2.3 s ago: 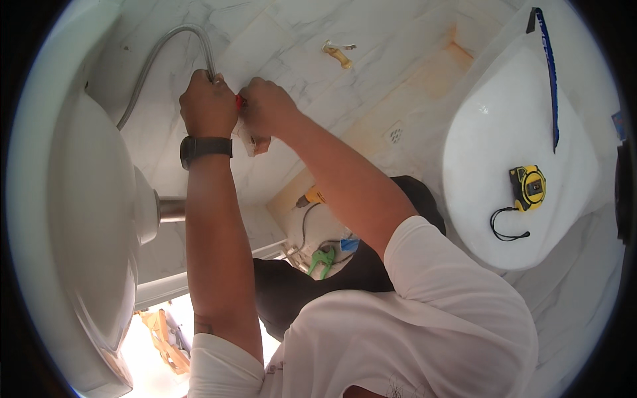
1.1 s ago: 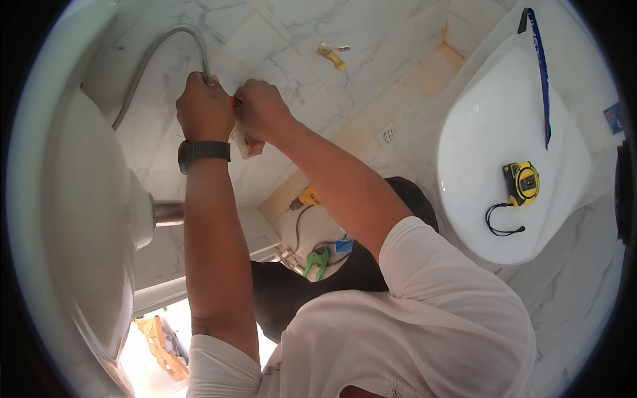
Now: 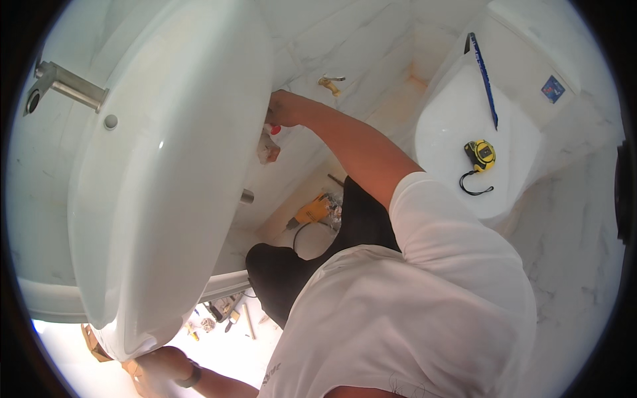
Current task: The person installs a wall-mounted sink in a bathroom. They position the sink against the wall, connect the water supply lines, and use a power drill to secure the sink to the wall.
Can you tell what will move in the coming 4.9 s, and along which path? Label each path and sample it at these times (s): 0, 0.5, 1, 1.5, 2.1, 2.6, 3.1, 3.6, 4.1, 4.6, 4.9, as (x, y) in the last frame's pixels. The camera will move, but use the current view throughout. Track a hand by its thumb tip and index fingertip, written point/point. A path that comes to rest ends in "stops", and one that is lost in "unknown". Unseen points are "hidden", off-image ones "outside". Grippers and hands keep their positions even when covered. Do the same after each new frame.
left hand: (137, 337)/(126, 333) (102, 308)/(77, 322) (114, 304)/(82, 311) (108, 292)/(81, 306) (113, 298)/(85, 308) (120, 311)/(103, 315) (283, 159)/(270, 147) (255, 109)/(256, 125) (258, 105)/(254, 126) (261, 98)/(256, 124) (265, 97)/(254, 122)
right hand: (260, 123)/(265, 117) (254, 120)/(264, 109) (260, 123)/(272, 118) (257, 120)/(266, 119) (258, 119)/(266, 107) (256, 116)/(262, 111) (256, 121)/(267, 116) (262, 121)/(265, 117) (268, 129)/(270, 125) (264, 133)/(269, 127) (262, 136)/(267, 128)

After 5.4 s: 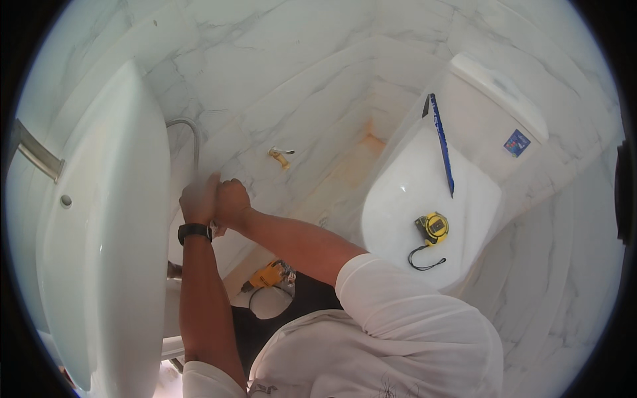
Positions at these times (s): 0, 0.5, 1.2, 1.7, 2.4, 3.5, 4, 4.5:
left hand: (219, 172)/(208, 189) (220, 179)/(209, 186) outside outside outside outside outside outside
right hand: (216, 211)/(220, 202) (213, 200)/(218, 188) (291, 219)/(308, 217) (493, 272)/(495, 269) (478, 88)/(480, 90) (484, 292)/(483, 291) (486, 302)/(489, 303) (478, 301)/(483, 301)

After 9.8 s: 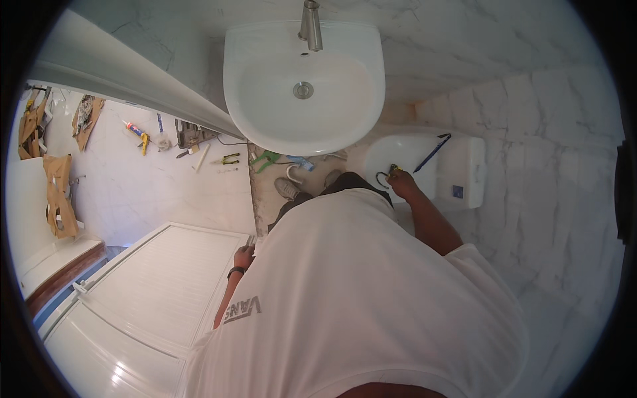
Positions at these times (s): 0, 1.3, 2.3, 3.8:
left hand: (253, 243)/(247, 240) (237, 221)/(236, 223) (234, 230)/(234, 232) (247, 221)/(246, 223)
right hand: (386, 180)/(392, 176) (402, 204)/(399, 199) (385, 189)/(388, 184) (394, 185)/(397, 181)

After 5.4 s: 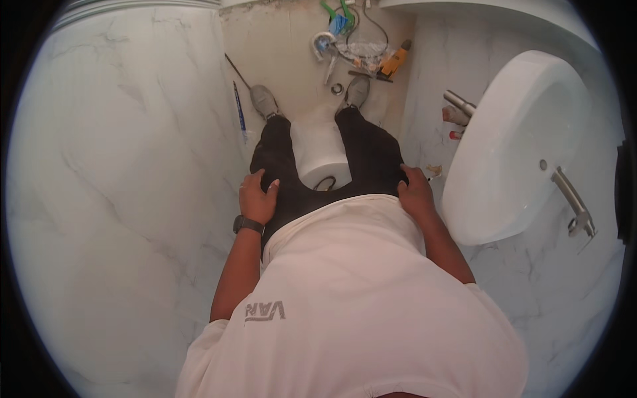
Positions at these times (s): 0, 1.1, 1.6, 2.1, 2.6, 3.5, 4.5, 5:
yellow and black tape measure: (325, 185) (338, 199) (265, 82) (280, 36) (247, 90) (260, 111) (267, 105) (259, 104)
left hand: (275, 181)/(261, 168) (329, 192)/(342, 183) (274, 80)/(266, 73) (284, 41)/(280, 32) (256, 98)/(251, 85) (283, 136)/(261, 119) stops
right hand: (402, 183)/(404, 165) (405, 196)/(407, 172) (408, 176)/(412, 152) (404, 159)/(414, 137) (402, 158)/(414, 138) (337, 117)/(340, 102) stops

